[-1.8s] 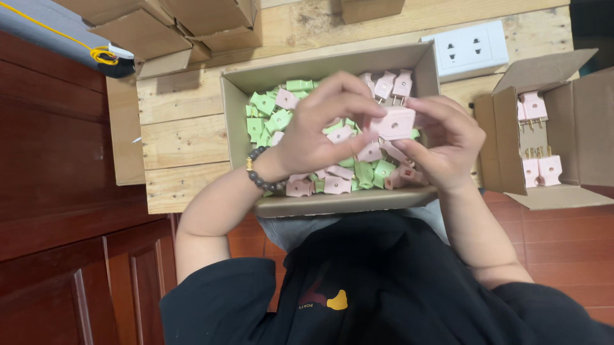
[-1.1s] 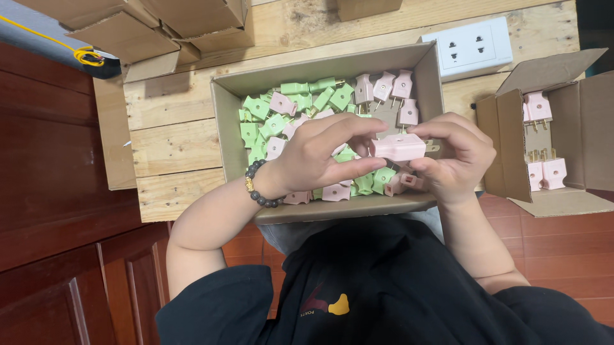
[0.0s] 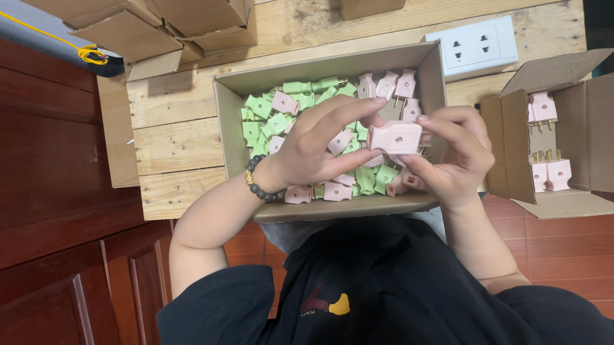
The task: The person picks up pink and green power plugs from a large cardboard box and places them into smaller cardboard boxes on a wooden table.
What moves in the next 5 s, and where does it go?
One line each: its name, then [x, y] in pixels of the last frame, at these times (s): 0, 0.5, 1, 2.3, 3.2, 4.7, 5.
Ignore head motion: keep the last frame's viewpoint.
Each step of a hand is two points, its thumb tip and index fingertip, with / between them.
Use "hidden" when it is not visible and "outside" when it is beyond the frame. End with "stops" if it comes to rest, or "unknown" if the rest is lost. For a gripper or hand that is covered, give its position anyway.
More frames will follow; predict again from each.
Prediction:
pink power plug: [396, 138] [390, 151] [392, 148] [394, 143] [398, 151] [380, 156] [381, 160]
left hand: [382, 149]/[385, 103] [395, 158]/[397, 124] [391, 157]/[395, 129] [392, 162]/[390, 124] [393, 169]/[384, 134] [393, 169]/[389, 140] [397, 182]/[387, 144]
right hand: [399, 153]/[421, 115] [389, 155]/[411, 116] [410, 163]/[419, 135] [402, 154]/[417, 125] [415, 169]/[422, 140] [399, 178]/[421, 137] [399, 179]/[408, 145]

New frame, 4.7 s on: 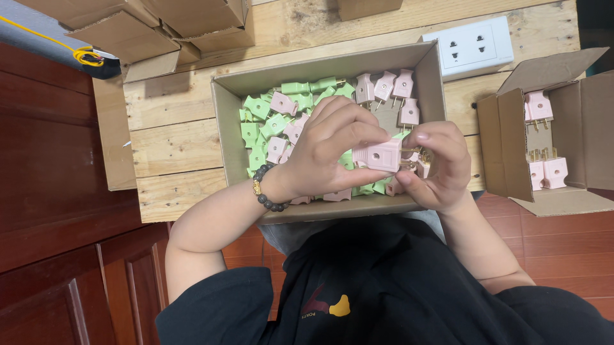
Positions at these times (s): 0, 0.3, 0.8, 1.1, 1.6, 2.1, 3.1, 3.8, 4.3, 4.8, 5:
pink power plug: [379, 155] [380, 159] [382, 146] [383, 151] [387, 148] [396, 148] hidden hidden hidden outside hidden
left hand: [391, 167]/[387, 139] [396, 180]/[386, 142] [384, 156]/[385, 133] [384, 164]/[387, 137] [390, 162]/[392, 132] [386, 167]/[399, 126] [453, 24]/[453, 32] [456, 25]/[460, 37] [456, 42]/[457, 33] [491, 1]/outside [484, 15]/[500, 25]
right hand: [398, 177]/[419, 136] [397, 178]/[406, 144] [399, 156]/[407, 125] [405, 159]/[403, 122] [405, 167]/[419, 134] [406, 171]/[417, 130] [450, 95]/[443, 88] [447, 96]/[447, 94] [445, 95]/[439, 101] stops

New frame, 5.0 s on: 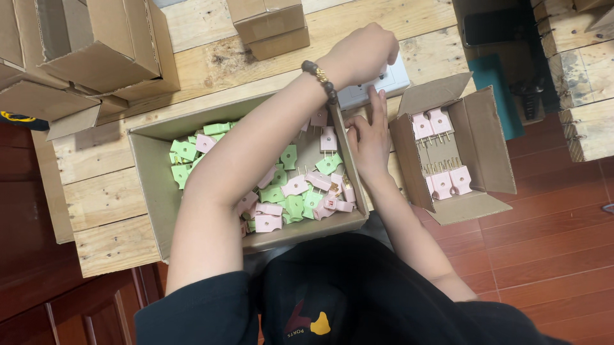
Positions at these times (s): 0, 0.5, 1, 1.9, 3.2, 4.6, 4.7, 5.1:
pink power plug: hidden hidden hidden [363, 191] [425, 125] [408, 127] stops
pink power plug: [328, 139] [328, 139] [328, 139] [328, 139] [328, 139] [313, 172] [309, 178] [312, 170]
left hand: [369, 58]/[386, 64] [389, 56]/[396, 70] [372, 62]/[386, 58] [336, 207]/[348, 179] [326, 181]/[328, 178] [279, 186]/[276, 159] [276, 180]/[286, 155] [266, 182]/[271, 157]
right hand: [355, 128]/[349, 131] [351, 128]/[351, 120] [356, 120]/[380, 91] [358, 203]/[371, 180] [430, 144]/[435, 134] [298, 198]/[311, 165] [287, 202]/[297, 174] [301, 189]/[314, 155]

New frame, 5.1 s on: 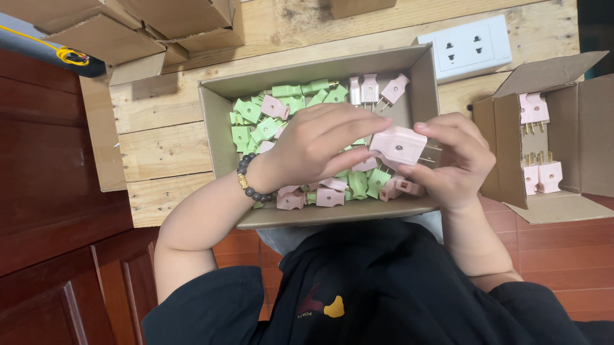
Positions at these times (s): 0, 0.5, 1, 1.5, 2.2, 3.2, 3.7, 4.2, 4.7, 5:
pink power plug: [399, 146] [387, 153] [394, 150] [391, 146] [393, 152] [398, 151] [400, 157] [400, 164] [408, 162] [408, 161]
left hand: [376, 152]/[391, 123] [376, 147]/[385, 131] [383, 163]/[393, 134] [385, 164]/[393, 147] [375, 151]/[386, 127] [383, 160]/[392, 135] [384, 174]/[399, 152] [384, 158]/[398, 141] [385, 171]/[397, 148] [387, 169]/[400, 146]
right hand: [398, 164]/[420, 127] [382, 175]/[400, 146] [395, 172]/[413, 130] [385, 150]/[398, 118] [388, 175]/[413, 142] [409, 165]/[409, 150] [430, 150]/[403, 158] [389, 176]/[414, 150] [402, 184]/[430, 148] [400, 182]/[431, 146]

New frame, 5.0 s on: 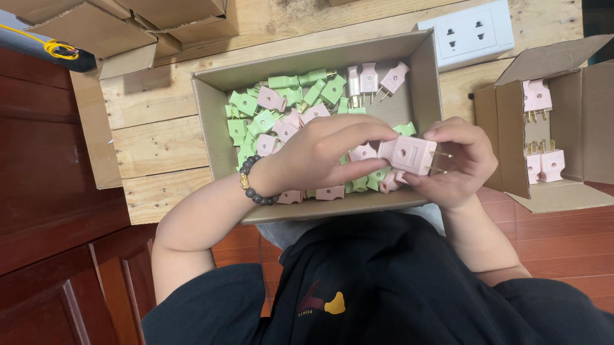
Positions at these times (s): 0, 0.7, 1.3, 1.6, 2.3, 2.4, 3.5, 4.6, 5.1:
pink power plug: [409, 153] [396, 143] [400, 140] [409, 146] [389, 139] [387, 142] [407, 148] [396, 157] [399, 144]
left hand: [388, 162]/[401, 138] [384, 157]/[390, 131] [382, 149]/[387, 125] [385, 157]/[391, 132] [386, 153]/[396, 138] [389, 156]/[398, 141] [386, 159]/[390, 135] [389, 167]/[373, 146] [384, 154]/[402, 141]
right hand: [400, 175]/[432, 138] [388, 158]/[406, 118] [399, 160]/[419, 115] [411, 168]/[429, 125] [385, 149]/[402, 114] [380, 152]/[391, 118] [407, 170]/[423, 130] [407, 184]/[402, 148] [396, 154]/[419, 121]

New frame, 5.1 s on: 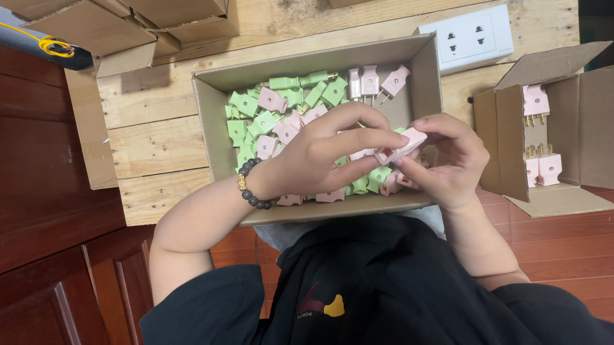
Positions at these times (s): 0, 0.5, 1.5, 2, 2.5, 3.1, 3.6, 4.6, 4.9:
pink power plug: [402, 146] [399, 145] hidden hidden [486, 20] hidden hidden [451, 134] [468, 180]
left hand: [387, 155]/[406, 142] [386, 157]/[401, 137] [458, 13]/[464, 27] [460, 22]/[463, 31] [464, 20]/[484, 10] [509, 3]/[519, 12] [481, 30]/[500, 19] [449, 157]/[471, 124] [470, 206]/[483, 156]
right hand: [397, 156]/[421, 123] [393, 161]/[410, 123] [453, 101]/[442, 89] [449, 99]/[438, 93] [447, 101]/[437, 96] [446, 101]/[436, 92] [443, 99]/[435, 94] [469, 162]/[509, 119] [460, 203]/[482, 177]

